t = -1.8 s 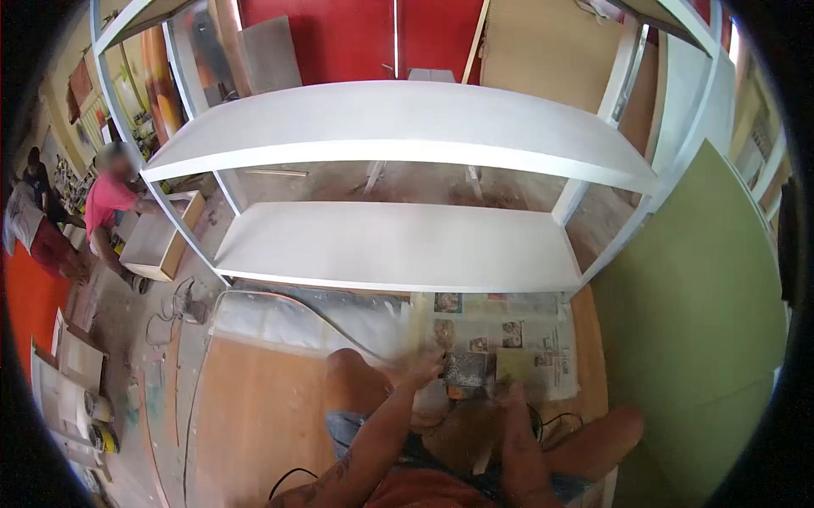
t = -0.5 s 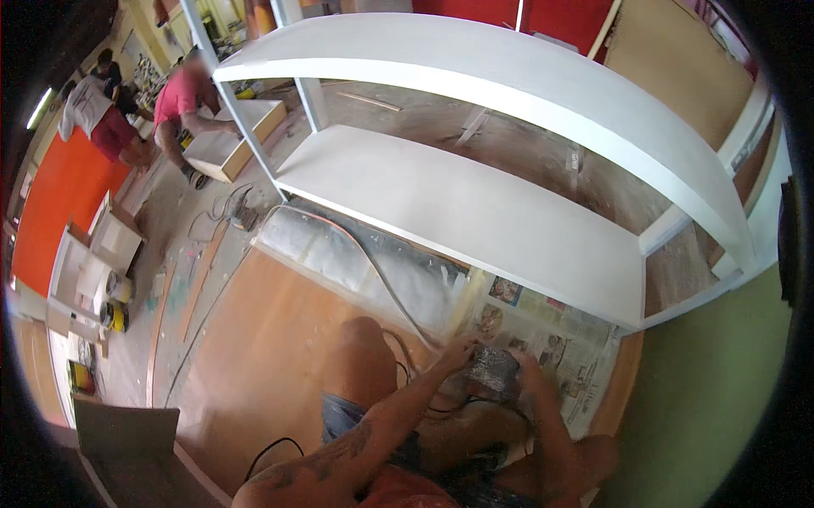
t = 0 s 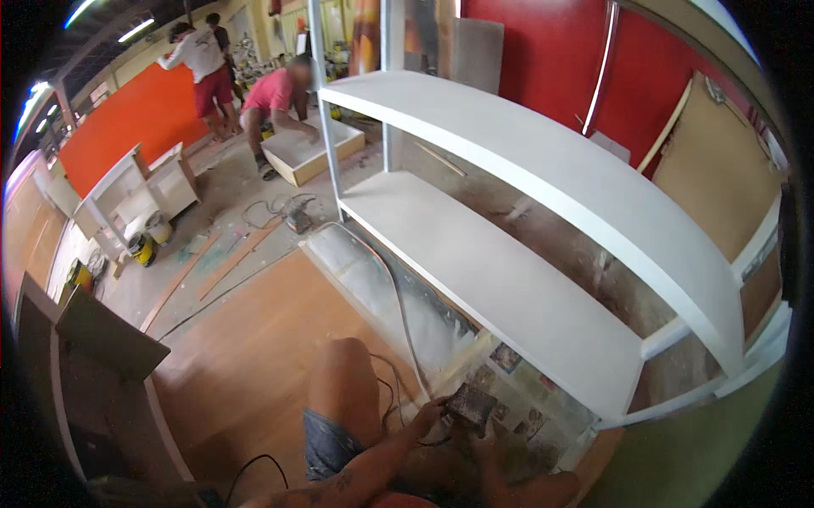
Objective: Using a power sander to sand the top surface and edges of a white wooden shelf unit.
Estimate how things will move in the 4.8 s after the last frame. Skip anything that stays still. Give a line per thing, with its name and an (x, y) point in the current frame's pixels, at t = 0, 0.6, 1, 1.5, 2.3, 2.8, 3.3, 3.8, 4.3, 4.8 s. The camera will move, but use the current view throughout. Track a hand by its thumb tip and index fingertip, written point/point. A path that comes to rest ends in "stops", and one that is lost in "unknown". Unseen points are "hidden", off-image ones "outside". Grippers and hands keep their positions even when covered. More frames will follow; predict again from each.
orange and grey power sander: (469, 406) (475, 391) (486, 410) (469, 422) (459, 418) (464, 419) stops
sandpaper sheet: hidden hidden hidden hidden hidden (500, 446) (512, 440) (497, 384) stops
left hand: (454, 405)/(456, 399) (461, 399)/(456, 389) (475, 404)/(473, 397) (449, 424)/(449, 417) (447, 426)/(444, 409) (462, 417)/(462, 390) (470, 402)/(468, 389) (472, 391)/(475, 386) (469, 392)/(467, 387) (469, 393)/(468, 391)
right hand: (472, 428)/(488, 412) (478, 408)/(490, 404) (483, 399)/(492, 395) (535, 399)/(541, 393) (672, 489)/(678, 479) (501, 451)/(514, 445) (522, 444)/(534, 443) (498, 396)/(505, 391) (495, 407)/(496, 403) (497, 408)/(500, 403)

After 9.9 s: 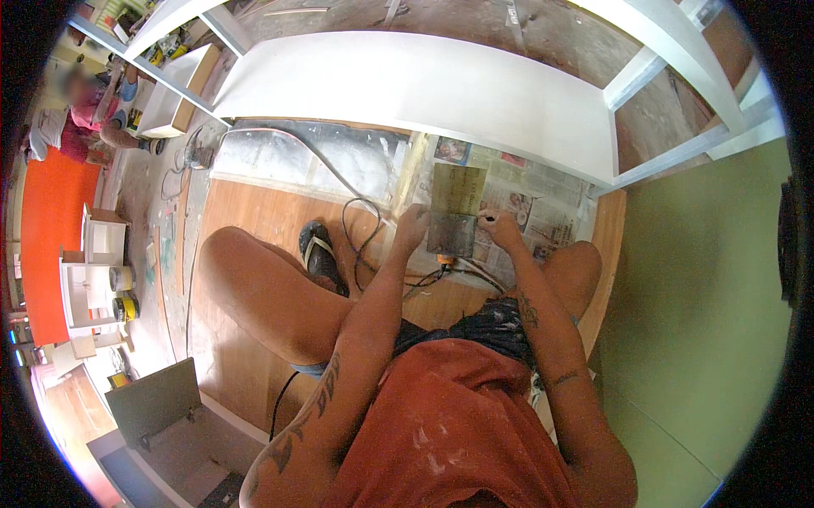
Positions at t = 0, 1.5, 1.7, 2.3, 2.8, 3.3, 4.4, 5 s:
sandpaper sheet: (458, 189) (459, 193) (456, 192) (457, 192) (453, 212) (452, 241) (455, 227) (451, 227)
left hand: (428, 214)/(425, 210) (436, 216)/(431, 213) (434, 214)/(430, 213) (435, 218)/(435, 211) (433, 223)/(436, 215) (418, 254)/(447, 217) (442, 233)/(444, 224) (440, 232)/(445, 221)
right hand: (477, 221)/(477, 216) (464, 226)/(477, 216) (464, 225)/(479, 214) (466, 229)/(474, 213) (478, 222)/(477, 208) (471, 258)/(458, 235) (469, 230)/(462, 222) (463, 226)/(463, 220)

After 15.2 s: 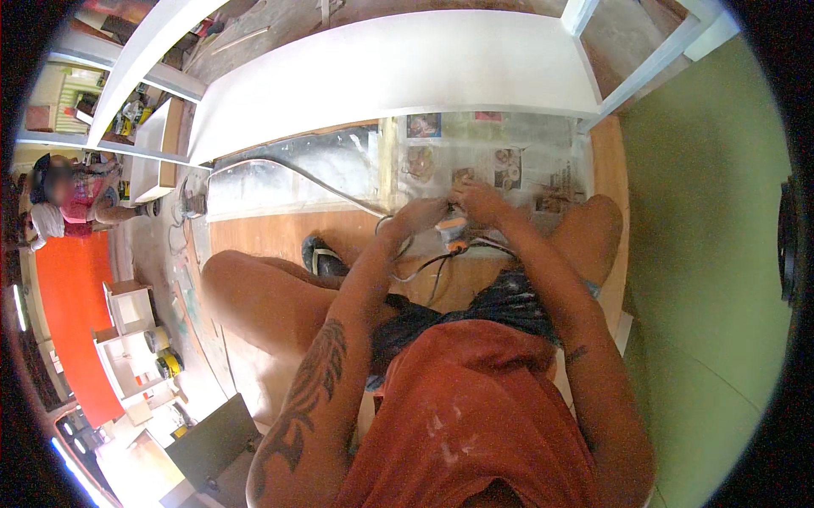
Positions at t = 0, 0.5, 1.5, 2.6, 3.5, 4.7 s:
right hand: (463, 210)/(450, 198) (462, 203)/(456, 196) (467, 205)/(455, 199) (468, 204)/(463, 203) (472, 205)/(469, 200) (465, 207)/(472, 207)

